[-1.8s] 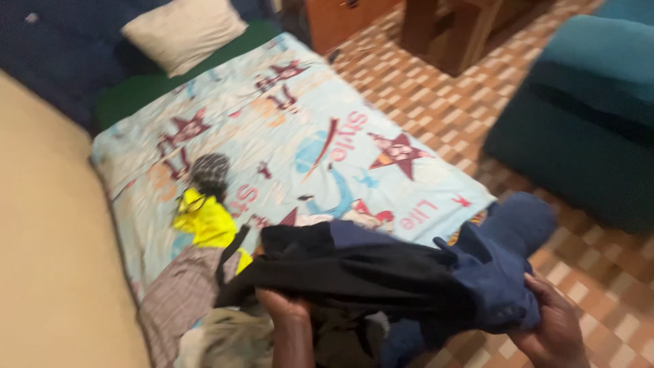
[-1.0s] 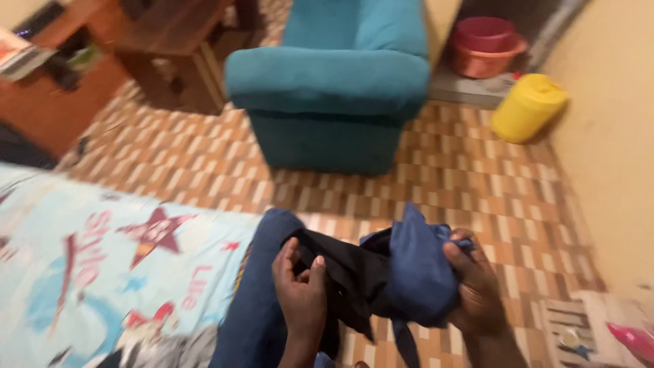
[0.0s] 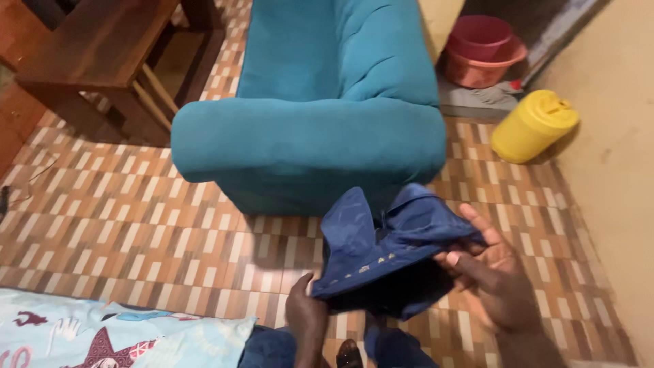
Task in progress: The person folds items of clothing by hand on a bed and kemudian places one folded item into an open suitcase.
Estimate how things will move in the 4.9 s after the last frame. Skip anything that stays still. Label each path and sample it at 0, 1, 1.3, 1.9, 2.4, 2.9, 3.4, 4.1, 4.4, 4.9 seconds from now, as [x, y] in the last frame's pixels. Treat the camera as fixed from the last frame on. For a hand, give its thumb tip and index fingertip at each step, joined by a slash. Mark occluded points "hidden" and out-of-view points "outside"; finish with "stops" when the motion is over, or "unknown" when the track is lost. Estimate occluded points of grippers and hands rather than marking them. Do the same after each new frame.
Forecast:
black trousers with navy pocket linings: [388, 261] [81, 207] [24, 196] outside outside outside outside outside outside outside
left hand: [317, 291]/[307, 270] [45, 210]/[51, 195] outside outside outside outside outside outside outside outside
right hand: [453, 255]/[465, 212] [109, 206]/[87, 190] [28, 178]/[42, 178] outside outside outside outside outside outside outside

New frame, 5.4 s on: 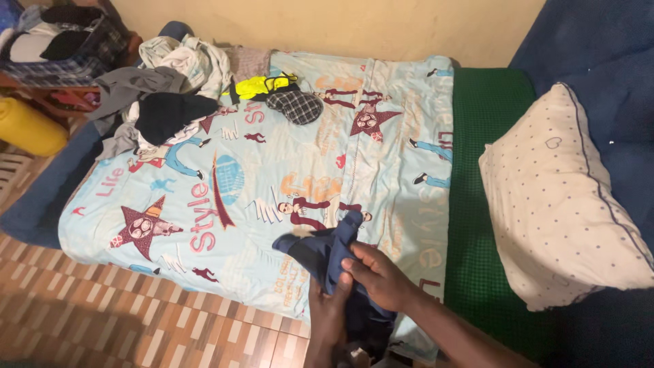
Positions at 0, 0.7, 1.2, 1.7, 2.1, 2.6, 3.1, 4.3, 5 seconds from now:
black trousers with navy pocket linings: [349, 286] [376, 251] [339, 239] [265, 212] [268, 215] [276, 211] [238, 182] [186, 198] [172, 181]
left hand: [351, 275]/[335, 251] [287, 252]/[280, 242] [253, 235]/[259, 240] [201, 244]/[205, 212] [197, 238]/[178, 231] [200, 223]/[210, 222] [162, 201]/[168, 202] [142, 181]/[129, 182] [199, 181]/[197, 180]
right hand: [343, 263]/[336, 267] [442, 173]/[433, 176] [367, 160]/[366, 154] [318, 152]/[315, 146] [301, 149]/[306, 137] [294, 119]/[303, 118] [223, 114]/[232, 113] [154, 168]/[155, 156] [251, 177]/[251, 176]

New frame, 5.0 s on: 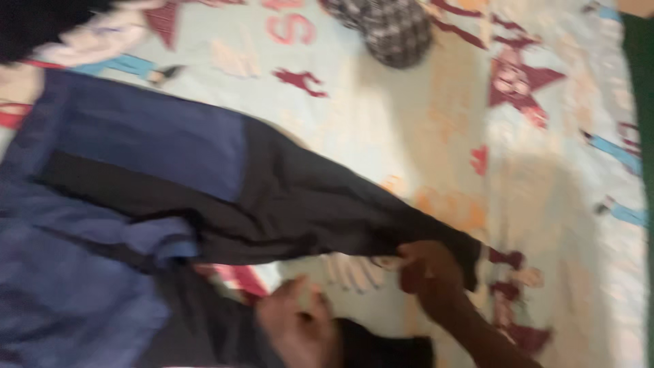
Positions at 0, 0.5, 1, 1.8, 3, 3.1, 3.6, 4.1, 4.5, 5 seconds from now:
black trousers with navy pocket linings: [189, 245] [268, 237] [273, 242] [259, 232] [256, 311] [256, 302] [233, 271] [249, 315] [210, 260] [218, 277]
left hand: [314, 290]/[302, 281] [471, 285]/[472, 281] [466, 266]/[466, 267] [503, 284]/[489, 276] outside outside outside outside outside outside
right hand: [410, 256]/[406, 250] [498, 251]/[496, 230] [498, 228]/[489, 217] [517, 219]/[511, 221] outside outside [437, 364]/[436, 333] outside outside [458, 366]/[459, 359]

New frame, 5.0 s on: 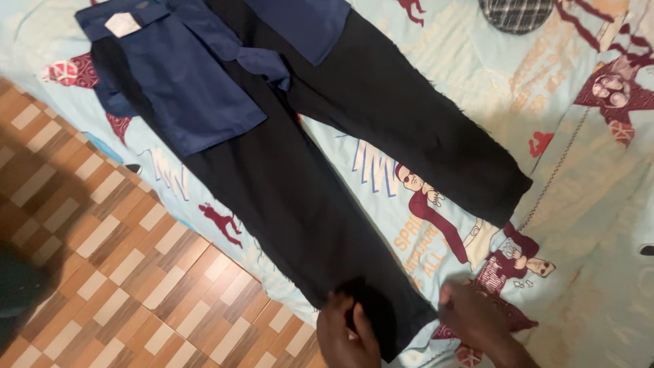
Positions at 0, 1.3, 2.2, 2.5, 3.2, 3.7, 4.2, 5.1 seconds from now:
black trousers with navy pocket linings: [291, 107] [277, 87] [260, 71] [246, 53] [255, 35] [272, 41] outside [287, 25]
left hand: [355, 308]/[348, 302] [155, 143]/[160, 138] [123, 111]/[123, 117] [142, 96]/[145, 95] [117, 87]/[134, 91] [116, 24]/[122, 44] outside outside
right hand: [444, 310]/[448, 306] [210, 114]/[224, 107] [165, 103]/[176, 101] [164, 68]/[167, 75] [212, 26]/[213, 28] outside outside [389, 77]/[416, 61]

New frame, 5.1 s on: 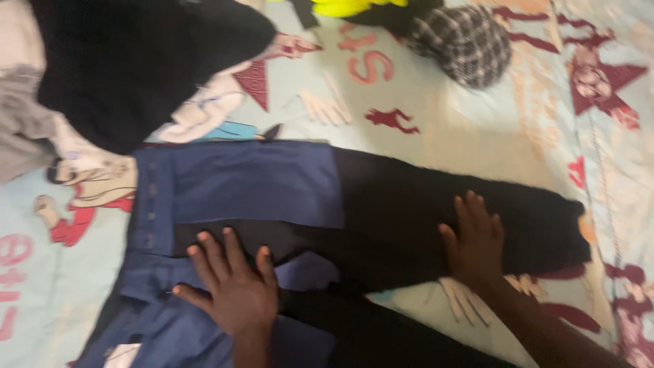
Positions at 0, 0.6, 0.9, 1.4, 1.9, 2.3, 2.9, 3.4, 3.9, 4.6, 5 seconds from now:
black trousers with navy pocket linings: [342, 271] [395, 252] [451, 250] [493, 284] [493, 288] [448, 297] [466, 304] [454, 320] [393, 325] [373, 299] [362, 281]
left hand: [261, 247]/[225, 231] [524, 271]/[517, 235] [568, 257]/[562, 213] [647, 245]/[630, 219] outside outside outside [546, 361]/[513, 343] outside [354, 301]/[311, 278] [341, 278]/[303, 260]
right hand: [445, 230]/[461, 201] [574, 194]/[575, 187] [593, 182]/[596, 177] [627, 192]/[620, 182] [618, 321]/[607, 328] [588, 362]/[590, 363] [625, 364]/[627, 358] outside outside outside/[385, 347] [374, 172]/[375, 162]

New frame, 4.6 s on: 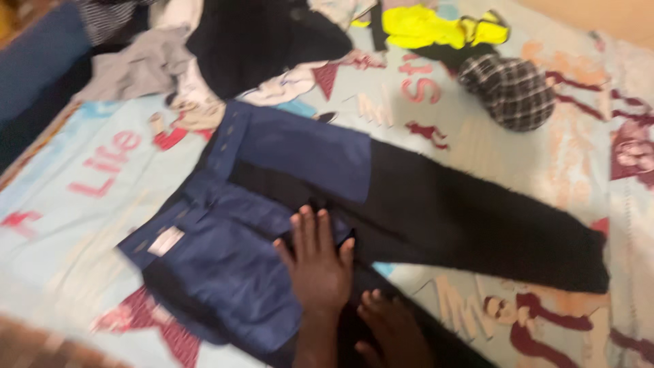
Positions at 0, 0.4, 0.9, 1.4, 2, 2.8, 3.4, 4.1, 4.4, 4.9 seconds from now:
black trousers with navy pocket linings: [363, 245] [358, 226] [338, 219] [331, 261] [320, 279] [346, 313] [386, 348] [434, 355] stops
left hand: [347, 239]/[318, 213] [341, 228]/[316, 205] [335, 225]/[300, 204] [204, 219]/[211, 230] [170, 279]/[177, 279] outside outside outside outside outside
right hand: [360, 344]/[364, 308] [388, 150]/[391, 145] [351, 170]/[343, 151] [301, 304]/[282, 285] [301, 356]/[287, 324] outside outside outside outside outside

